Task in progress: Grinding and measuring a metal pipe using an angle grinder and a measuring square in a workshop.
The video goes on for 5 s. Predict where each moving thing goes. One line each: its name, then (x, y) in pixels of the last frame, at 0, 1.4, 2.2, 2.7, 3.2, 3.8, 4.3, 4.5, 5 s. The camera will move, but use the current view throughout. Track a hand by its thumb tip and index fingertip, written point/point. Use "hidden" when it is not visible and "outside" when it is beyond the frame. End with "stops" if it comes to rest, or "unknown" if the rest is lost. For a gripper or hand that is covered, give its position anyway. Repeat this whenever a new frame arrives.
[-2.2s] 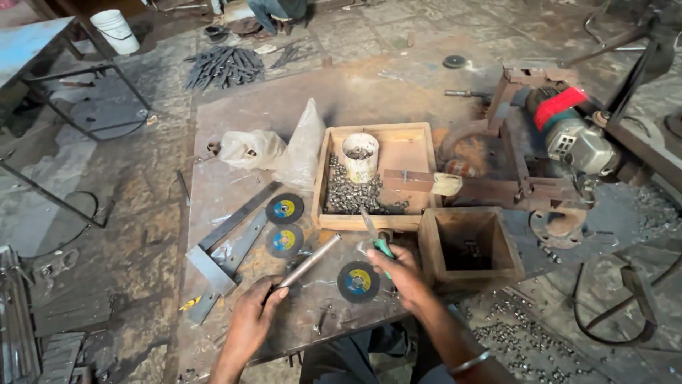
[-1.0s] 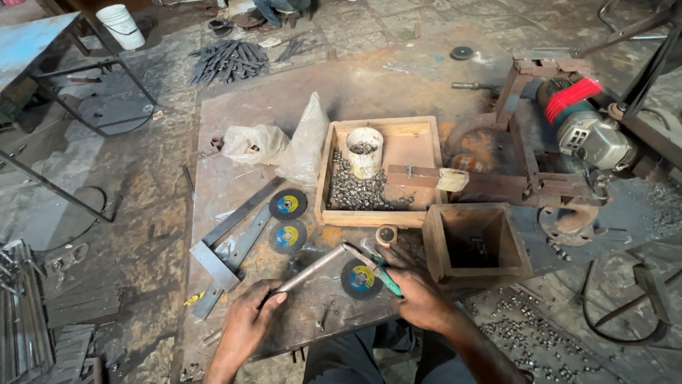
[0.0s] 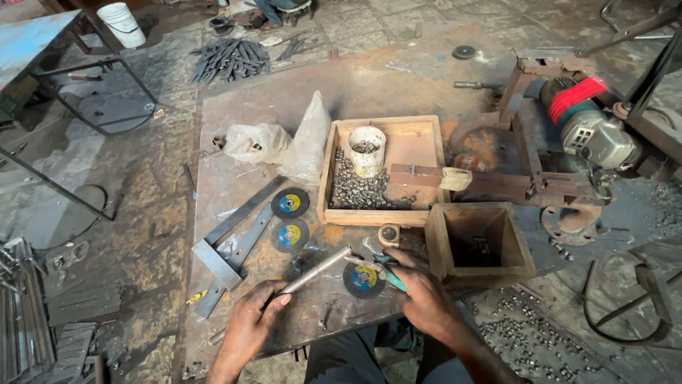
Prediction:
metal pipe: (289, 289) (286, 292) (259, 292) (277, 298) (279, 299) (281, 300) (246, 296) (262, 294) (337, 274)
green-handled pliers: (383, 269) (381, 273) (389, 241) (373, 269) (374, 270) (376, 276) (391, 235) (394, 222) (387, 247)
left hand: (286, 298)/(279, 292) (285, 303)/(279, 292) (265, 298)/(260, 286) (272, 307)/(270, 296) (275, 310)/(273, 298) (278, 309)/(273, 298) (239, 308)/(239, 300) (252, 310)/(253, 302) (334, 284)/(337, 271)
right hand: (402, 291)/(383, 261) (395, 296)/(385, 273) (390, 270)/(379, 263) (384, 293)/(373, 264) (389, 294)/(373, 267) (387, 298)/(374, 277) (393, 259)/(384, 249) (386, 240)/(377, 227) (381, 270)/(380, 256)

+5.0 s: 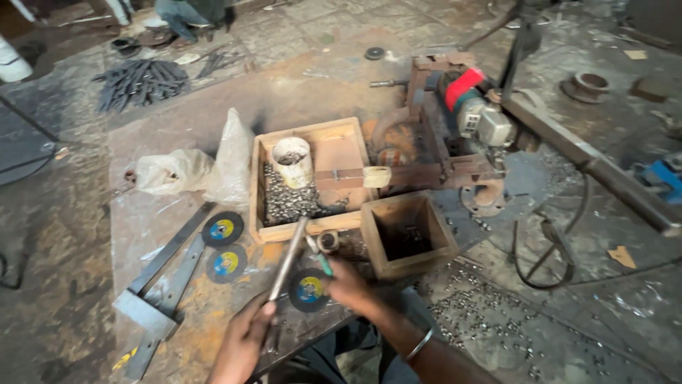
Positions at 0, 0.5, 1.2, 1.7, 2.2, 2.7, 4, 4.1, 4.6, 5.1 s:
metal pipe: (274, 295) (443, 202) (452, 238) (305, 248) (310, 275) (298, 276) (317, 280) (321, 281) (328, 288) (332, 274)
green-handled pliers: (321, 256) (321, 255) (322, 255) (326, 260) (332, 267) stops
small metal sleeve: hidden hidden hidden hidden hidden hidden (408, 232) (408, 235) (403, 247) (419, 240)
left hand: (271, 306)/(273, 292) (441, 201)/(447, 200) (456, 241)/(459, 224) (302, 260)/(300, 237) (303, 285)/(304, 270) (298, 285)/(300, 270) (312, 291)/(311, 276) (313, 294)/(312, 277) (318, 304)/(317, 283) (321, 290)/(319, 271)
right hand: (322, 279)/(319, 265) (333, 280)/(335, 273) (318, 280)/(322, 276) (318, 271)/(325, 265) (391, 228)/(392, 222) (381, 237)/(378, 235) (419, 226)/(404, 226) (421, 226)/(405, 227) (409, 253)/(404, 245) (424, 243)/(420, 234)

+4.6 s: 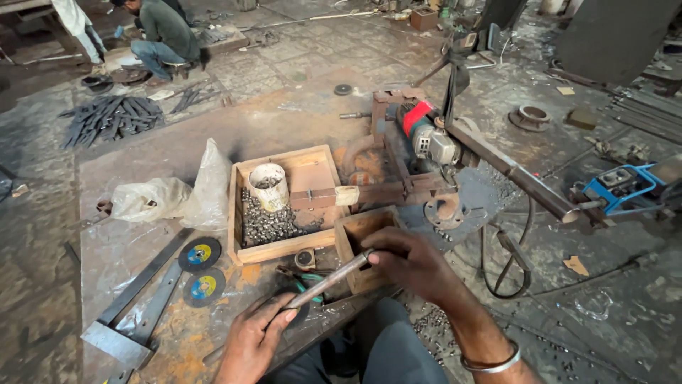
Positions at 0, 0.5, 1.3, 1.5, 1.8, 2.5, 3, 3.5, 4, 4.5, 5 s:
metal pipe: (302, 300) (307, 288) (364, 183) (369, 180) stops
small metal sleeve: (368, 254) (381, 246) hidden hidden hidden hidden hidden hidden hidden hidden hidden
left hand: (292, 315)/(291, 296) (295, 303)/(294, 285) (374, 188)/(374, 179) (382, 183)/(377, 179) (385, 183)/(381, 181) (386, 182)/(387, 178) (381, 179)/(374, 182) (387, 178)/(378, 177) stops
right hand: (373, 259)/(368, 252) (385, 249)/(382, 241) (586, 198)/(616, 184) (572, 187)/(602, 168) (550, 182)/(576, 163) (516, 190)/(531, 172) (501, 212)/(520, 189) (492, 215)/(511, 190) (494, 217)/(513, 190) (492, 216)/(511, 195) (493, 220)/(511, 195)

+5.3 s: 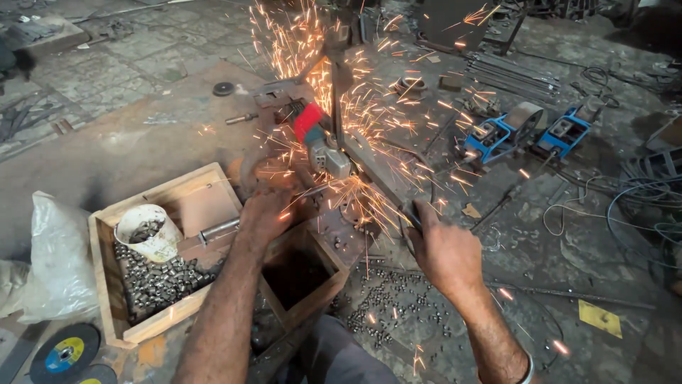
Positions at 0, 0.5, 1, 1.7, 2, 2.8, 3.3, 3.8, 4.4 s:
metal pipe: (280, 205) (279, 206) (278, 204) (281, 204) (283, 204) (240, 247) outside outside outside
green-handled pliers: (237, 346) (237, 346) (237, 346) (237, 346) (237, 346) (237, 346) (213, 349) (216, 330) outside
left hand: (302, 200)/(294, 188) (302, 200)/(288, 194) (302, 199)/(290, 194) (301, 198)/(296, 198) (304, 202)/(293, 200) (248, 253)/(239, 242) outside outside outside
right hand: (407, 232)/(419, 202) (407, 232)/(419, 202) (408, 231)/(419, 203) (409, 233)/(423, 206) (419, 212)/(433, 177) (428, 313)/(445, 292) (229, 370)/(228, 347) (223, 348)/(226, 341) outside

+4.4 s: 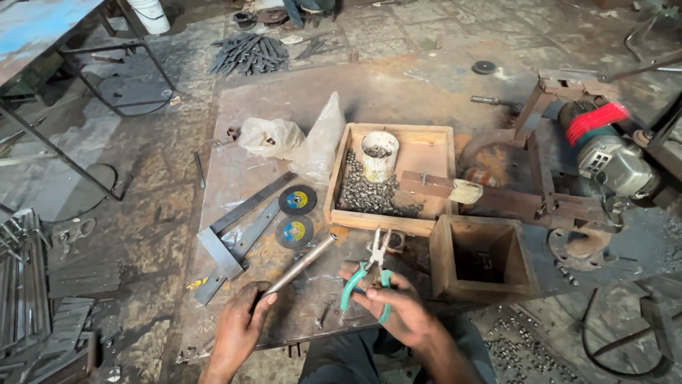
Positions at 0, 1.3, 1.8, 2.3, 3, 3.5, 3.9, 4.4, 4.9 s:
metal pipe: (270, 292) (278, 301) (267, 299) (240, 307) (284, 301) (404, 250) (538, 250) (514, 275) (320, 274)
green-handled pliers: (374, 267) (378, 280) (365, 274) (384, 249) (370, 264) stops
left hand: (273, 297)/(267, 288) (279, 306)/(265, 305) (270, 305)/(266, 298) (242, 312)/(237, 301) (282, 311)/(274, 299) (399, 261)/(401, 254) (549, 243)/(555, 248) (510, 277)/(515, 269) (320, 283)/(317, 269)
right hand: (372, 291)/(357, 272) (387, 304)/(383, 280) (376, 298)/(371, 289) (383, 260)/(379, 256) (365, 278)/(372, 265) (415, 310)/(423, 288) (433, 368)/(428, 353) (420, 377)/(411, 363) (480, 243)/(481, 232)

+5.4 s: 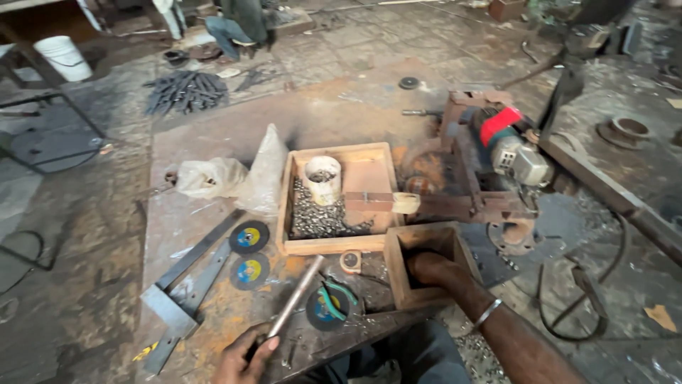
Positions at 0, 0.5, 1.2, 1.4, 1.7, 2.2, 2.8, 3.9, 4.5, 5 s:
metal pipe: (274, 333) (268, 338) (275, 346) (278, 347) (279, 349) (293, 328) (421, 201) (438, 197) stops
angle grinder with red band and lever handle: (513, 150) (513, 150) (513, 150) (513, 150) (513, 150) (513, 150) (513, 150) (512, 154) (502, 157) (500, 156)
small metal sleeve: hidden hidden (368, 288) (364, 295) (365, 303) hidden hidden hidden hidden hidden
left hand: (272, 342)/(270, 328) (267, 348)/(265, 330) (271, 359)/(270, 339) (274, 359)/(274, 340) (273, 362)/(273, 343) (284, 339)/(281, 321) (426, 206)/(427, 190) (460, 202)/(447, 200) (455, 198)/(445, 196) (453, 198)/(439, 192)
right hand: (398, 256)/(395, 248) (423, 272)/(419, 266) (375, 299)/(369, 284) (369, 302)/(367, 290) (368, 310)/(365, 296) (384, 289)/(401, 295) outside (630, 244)/(664, 226) (584, 264)/(623, 263) (579, 264)/(614, 261)

